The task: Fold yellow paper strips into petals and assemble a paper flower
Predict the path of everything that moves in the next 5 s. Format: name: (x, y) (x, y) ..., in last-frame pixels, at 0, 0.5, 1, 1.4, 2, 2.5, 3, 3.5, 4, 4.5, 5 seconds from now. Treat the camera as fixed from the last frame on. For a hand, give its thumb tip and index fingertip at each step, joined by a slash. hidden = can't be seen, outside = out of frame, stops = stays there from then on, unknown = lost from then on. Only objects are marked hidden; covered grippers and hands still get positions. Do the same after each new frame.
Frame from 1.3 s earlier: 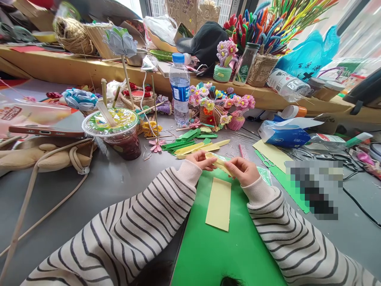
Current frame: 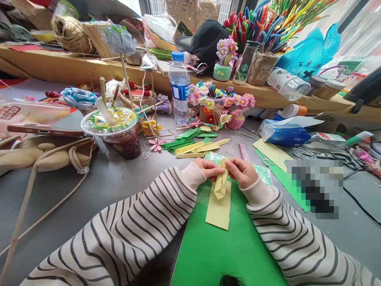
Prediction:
folded yellow paper petal: (221, 181) (219, 179) (220, 179) (221, 175) (219, 177) (220, 175) (216, 161) (216, 156) (220, 162) (221, 166) (223, 162)
left hand: (227, 170)/(225, 175) (227, 169)/(222, 173) (228, 171)/(222, 175) (230, 174)/(222, 176) (227, 172)/(220, 177) (228, 175)/(222, 178) (222, 161)/(220, 164) (218, 157)/(211, 161) (221, 160)/(216, 160) (224, 166)/(219, 167) (219, 160)/(214, 162)
right hand: (226, 163)/(226, 171) (226, 165)/(226, 165) (227, 166)/(230, 167) (227, 165)/(230, 166) (222, 163)/(226, 169) (227, 158)/(226, 170) (217, 168)/(220, 178) (221, 163)/(220, 169) (224, 166)/(226, 169) (222, 169)/(224, 169) (234, 163)/(236, 164)

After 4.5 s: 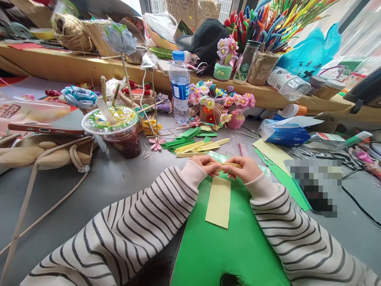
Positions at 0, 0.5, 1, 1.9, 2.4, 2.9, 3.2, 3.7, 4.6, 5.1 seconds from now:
folded yellow paper petal: (221, 165) (224, 161) (223, 165) (237, 147) (236, 143) (226, 144) stops
rectangular yellow paper strip: (218, 202) (218, 202) (218, 202) (218, 202) (218, 202) (218, 202) (221, 201) (222, 167) (219, 157) (218, 159)
left hand: (225, 165)/(219, 167) (219, 159)/(214, 161) (219, 162)/(219, 163) (196, 141)/(196, 142) (189, 148)/(187, 141) (225, 188)/(225, 169) (220, 197)/(219, 177) (214, 156)/(211, 158) (211, 148)/(211, 153) (211, 155)/(210, 153)
right hand: (222, 168)/(224, 169) (235, 162)/(237, 163) (223, 166)/(224, 169) (243, 150)/(240, 150) (240, 151)/(244, 148) (238, 153)/(240, 148) (237, 153)/(240, 150) (238, 152)/(240, 146) (230, 160)/(228, 154) (227, 164)/(221, 157)

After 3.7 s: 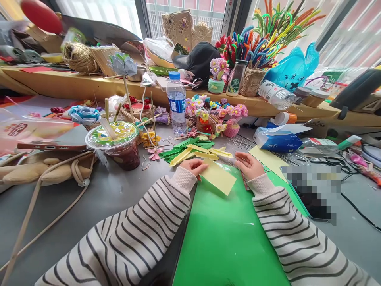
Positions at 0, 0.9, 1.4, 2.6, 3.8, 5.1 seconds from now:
rectangular yellow paper strip: (218, 176) (215, 167) (214, 168) (222, 188) (224, 191) (219, 178)
left hand: (211, 165)/(208, 167) (207, 157)/(208, 162) (209, 164)/(208, 162) (220, 180)/(214, 181) (222, 182)/(215, 184) (215, 168)/(210, 171)
right hand: (235, 161)/(236, 154) (226, 169)/(224, 163) (223, 173)/(218, 166) (218, 175)/(220, 179) (216, 178)/(223, 180) (215, 177)/(221, 181)

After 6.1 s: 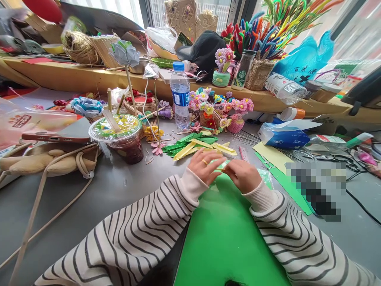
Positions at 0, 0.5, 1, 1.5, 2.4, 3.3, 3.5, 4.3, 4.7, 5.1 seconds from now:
rectangular yellow paper strip: (221, 168) (221, 167) (223, 164) (223, 162) (221, 171) (221, 170) (220, 170) (224, 156) (221, 166) (220, 167)
left hand: (221, 171)/(223, 160) (219, 170)/(221, 168) (217, 168)/(219, 166) (211, 161)/(212, 160) (217, 168)/(217, 169) (218, 168)/(219, 168) (220, 170)/(221, 168) (209, 158)/(210, 156) (215, 166)/(216, 166) (218, 169)/(220, 168)
right hand: (224, 168)/(226, 172) (225, 167)/(226, 170) (230, 162)/(229, 164) (233, 162)/(235, 163) (226, 169)/(225, 170) (230, 169)/(229, 170) (224, 171)/(222, 171) (243, 159)/(241, 159) (230, 166)/(228, 167) (225, 169)/(224, 169)

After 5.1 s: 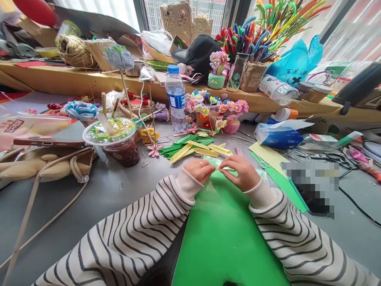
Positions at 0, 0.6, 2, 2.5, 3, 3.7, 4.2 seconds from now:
rectangular yellow paper strip: (217, 168) (216, 164) (214, 170) (211, 171) (213, 173) (216, 180) (215, 182)
left hand: (214, 170)/(216, 169) (209, 166)/(211, 165) (215, 170)/(216, 163) (214, 166)/(211, 163) (214, 165)/(215, 161) (218, 168)/(217, 167) (216, 167)/(212, 170)
right hand: (222, 170)/(220, 170) (237, 158)/(235, 158) (218, 171)/(217, 177) (212, 178)/(214, 175) (220, 167)/(218, 164) stops

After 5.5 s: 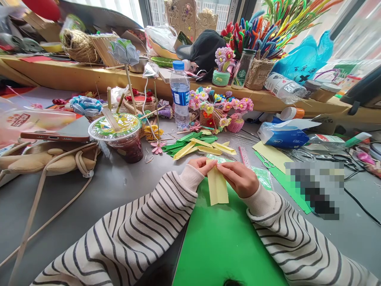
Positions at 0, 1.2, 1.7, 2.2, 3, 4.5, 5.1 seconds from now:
rectangular yellow paper strip: (217, 183) (218, 183) (215, 182) (215, 185) (215, 190) stops
left hand: (219, 162)/(215, 169) (217, 162)/(218, 163) (218, 163)/(215, 164) (219, 165)/(217, 166) (222, 174)/(220, 172) (224, 175)/(223, 174) (225, 176)/(223, 176)
right hand: (224, 173)/(216, 168) (225, 172)/(217, 167) (222, 172)/(217, 168) (219, 169)/(220, 173) (222, 167)/(222, 170) (223, 164)/(226, 174) (222, 166)/(226, 175)

